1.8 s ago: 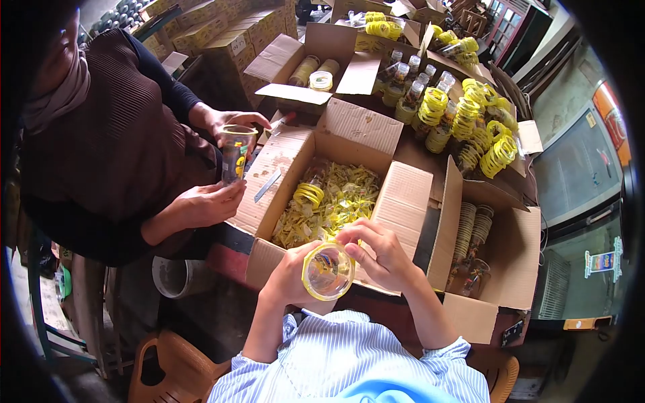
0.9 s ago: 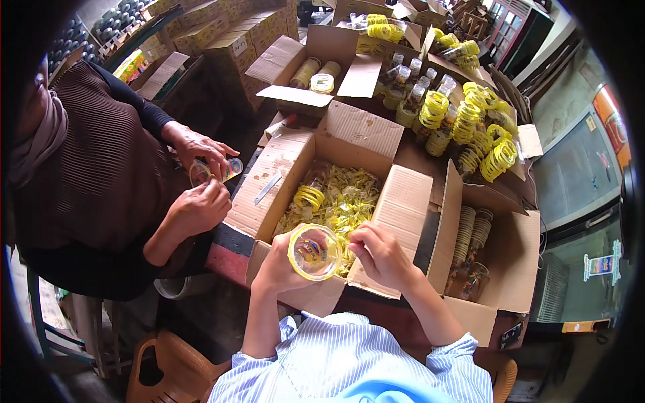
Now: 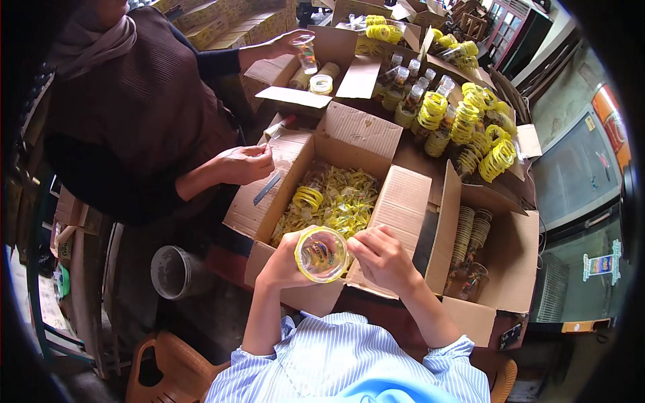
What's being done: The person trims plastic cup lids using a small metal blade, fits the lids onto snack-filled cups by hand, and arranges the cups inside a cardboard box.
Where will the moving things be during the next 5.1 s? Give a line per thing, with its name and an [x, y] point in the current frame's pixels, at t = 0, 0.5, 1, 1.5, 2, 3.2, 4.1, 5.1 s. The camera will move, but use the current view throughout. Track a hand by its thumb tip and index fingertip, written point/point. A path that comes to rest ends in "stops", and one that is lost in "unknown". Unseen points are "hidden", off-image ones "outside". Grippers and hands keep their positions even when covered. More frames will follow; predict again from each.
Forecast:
clear plastic cup with yellow rim: [321, 254] [295, 240] [300, 249] [307, 256] [306, 263] [312, 268] [311, 270] [307, 274]
left hand: [335, 273]/[331, 247] [320, 258]/[306, 226] [319, 266]/[315, 230] [327, 265]/[322, 237] [325, 276]/[326, 252] [332, 283]/[331, 260] [331, 283]/[330, 267] [315, 304]/[325, 274]
right hand: [353, 252]/[349, 245] [351, 246]/[345, 226] [333, 255]/[328, 243] [341, 260]/[340, 250] [348, 260]/[345, 251] [349, 276]/[345, 266] [351, 282]/[345, 269] [343, 251]/[343, 246]

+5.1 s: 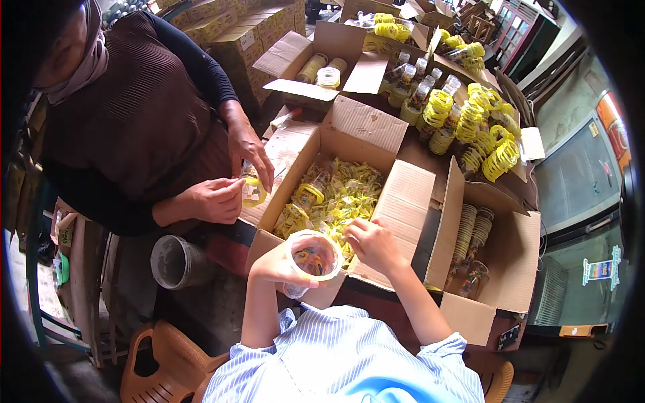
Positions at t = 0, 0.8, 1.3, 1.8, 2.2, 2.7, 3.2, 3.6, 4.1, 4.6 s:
clear plastic cup with yellow rim: [310, 260] [316, 256] [321, 251] [319, 256] [321, 277] [311, 267] [317, 282] [322, 273] [329, 276] [307, 265]
small metal blade: hidden hidden hidden [382, 255] [382, 255] [382, 255] [382, 255] [398, 271] [409, 280] [411, 298]
left hand: [318, 290]/[329, 261] [332, 278]/[330, 252] [332, 277]/[331, 245] [332, 270]/[317, 238] [335, 294]/[326, 265] [321, 292]/[297, 251] [328, 303]/[313, 261] [337, 295]/[322, 253] [342, 297]/[336, 258] [300, 271]/[313, 241]
right hand: [347, 241]/[346, 236] [338, 276]/[337, 272] [357, 234]/[354, 227] [341, 278]/[339, 272] [345, 300]/[337, 294] [387, 257]/[407, 240] [403, 267]/[414, 256] [405, 296]/[407, 278] [409, 290]/[409, 285] [399, 300]/[404, 296]

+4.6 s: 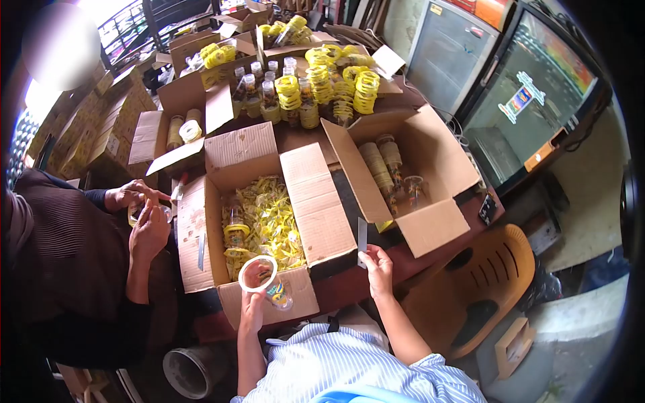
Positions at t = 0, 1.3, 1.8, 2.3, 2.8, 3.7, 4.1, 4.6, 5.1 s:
clear plastic cup with yellow rim: [265, 282] [258, 298] [264, 295] [272, 274] [290, 257] [285, 235] [287, 238] [303, 249] [309, 276]
small metal blade: [362, 242] [261, 307] [273, 302] [289, 274] [306, 239] [312, 220] [296, 233] [313, 249] [317, 281]
left hand: [263, 289]/[256, 262] [278, 310]/[244, 285] [274, 310]/[260, 280] [294, 284]/[246, 271] [308, 272]/[266, 255] [300, 250]/[259, 227] [308, 250]/[261, 227] [315, 264]/[273, 238] [318, 289]/[280, 264]
right hand: [360, 253]/[362, 248] [277, 307]/[279, 307] [286, 293]/[288, 296] [305, 278]/[309, 280] [319, 250]/[326, 251] [322, 233]/[326, 234] [308, 245]/[312, 246] [321, 260]/[323, 257] [325, 291]/[329, 289]

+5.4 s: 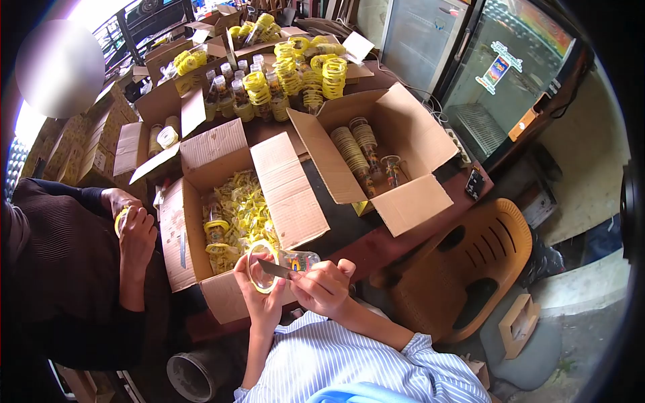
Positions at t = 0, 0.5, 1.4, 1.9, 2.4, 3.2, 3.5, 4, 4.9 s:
clear plastic cup with yellow rim: [277, 265] [270, 277] [254, 273] [254, 264] [232, 255] [234, 247] [237, 244] [236, 244] [218, 239]
small metal blade: [277, 270] [270, 281] [255, 273] [258, 260] [246, 260] [252, 239] [249, 231] [243, 223] [236, 225]
left hand: [286, 277]/[248, 254] [277, 288]/[244, 265] [264, 285]/[237, 258] [270, 278]/[236, 248] [254, 270]/[209, 240] [257, 256]/[209, 241] [261, 252]/[213, 237] [256, 257]/[209, 234] [239, 247]/[193, 231]
right hand: [291, 281]/[293, 277] [280, 293]/[282, 288] [266, 286]/[264, 281] [271, 273]/[268, 272] [253, 265]/[251, 264] [256, 242]/[258, 243] [253, 231]/[255, 233] [249, 222]/[251, 226] [249, 221]/[248, 225]

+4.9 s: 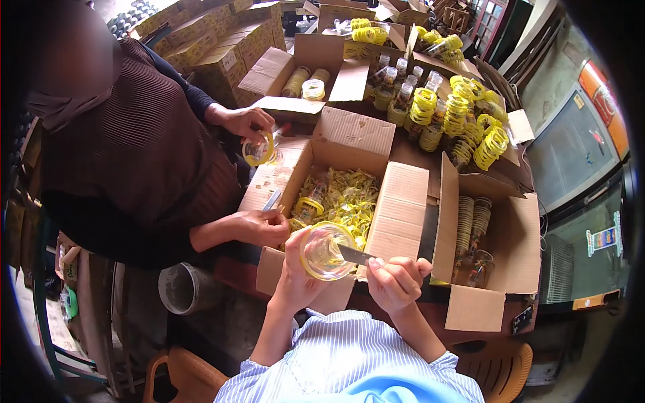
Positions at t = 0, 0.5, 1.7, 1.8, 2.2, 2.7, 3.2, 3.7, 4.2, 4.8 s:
clear plastic cup with yellow rim: [329, 251] [340, 259] [340, 252] [341, 253] [342, 256] [340, 257] stops
small metal blade: [358, 257] [365, 257] [367, 258] [362, 259] [367, 256] [368, 253] [375, 247] [367, 253] [366, 250] [365, 246]
left hand: [340, 269]/[311, 229] [350, 281]/[322, 235] [347, 276]/[317, 227] [347, 277]/[318, 228] [348, 278]/[322, 233] [347, 277]/[322, 233] [346, 281]/[324, 232] [343, 280]/[326, 233] stops
right hand: [371, 261]/[371, 268] [368, 261]/[372, 269] [364, 267]/[374, 276] [362, 269]/[370, 277] [364, 264]/[372, 271] [367, 262]/[376, 268] [373, 252]/[383, 258] [366, 256]/[372, 263] [365, 253]/[372, 259] [367, 250]/[372, 254]

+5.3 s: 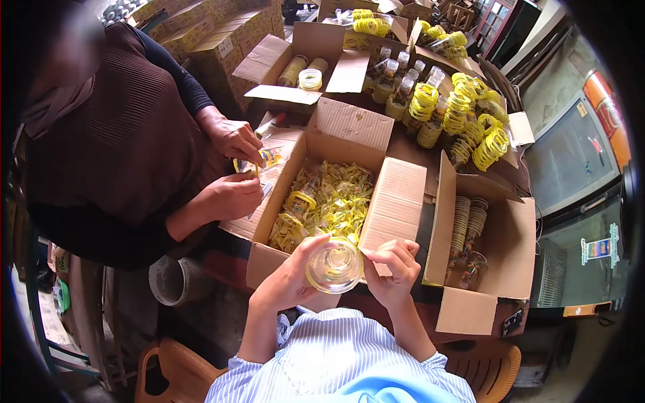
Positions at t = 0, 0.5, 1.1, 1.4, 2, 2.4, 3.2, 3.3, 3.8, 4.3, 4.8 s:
left hand: [331, 286]/[326, 235] [347, 278]/[308, 238] [344, 281]/[310, 246] [341, 283]/[311, 242] [340, 284]/[316, 242] [341, 283]/[317, 238] [337, 287]/[318, 237] [336, 290]/[322, 240] unknown
right hand: [362, 255]/[368, 258] [356, 257]/[363, 261] [357, 262]/[365, 269] [357, 259]/[362, 265] [359, 255]/[366, 261] [358, 258]/[364, 265] [358, 258]/[365, 266] [357, 258]/[364, 265] [354, 265]/[363, 272] [355, 264]/[362, 270] [358, 261]/[364, 267]

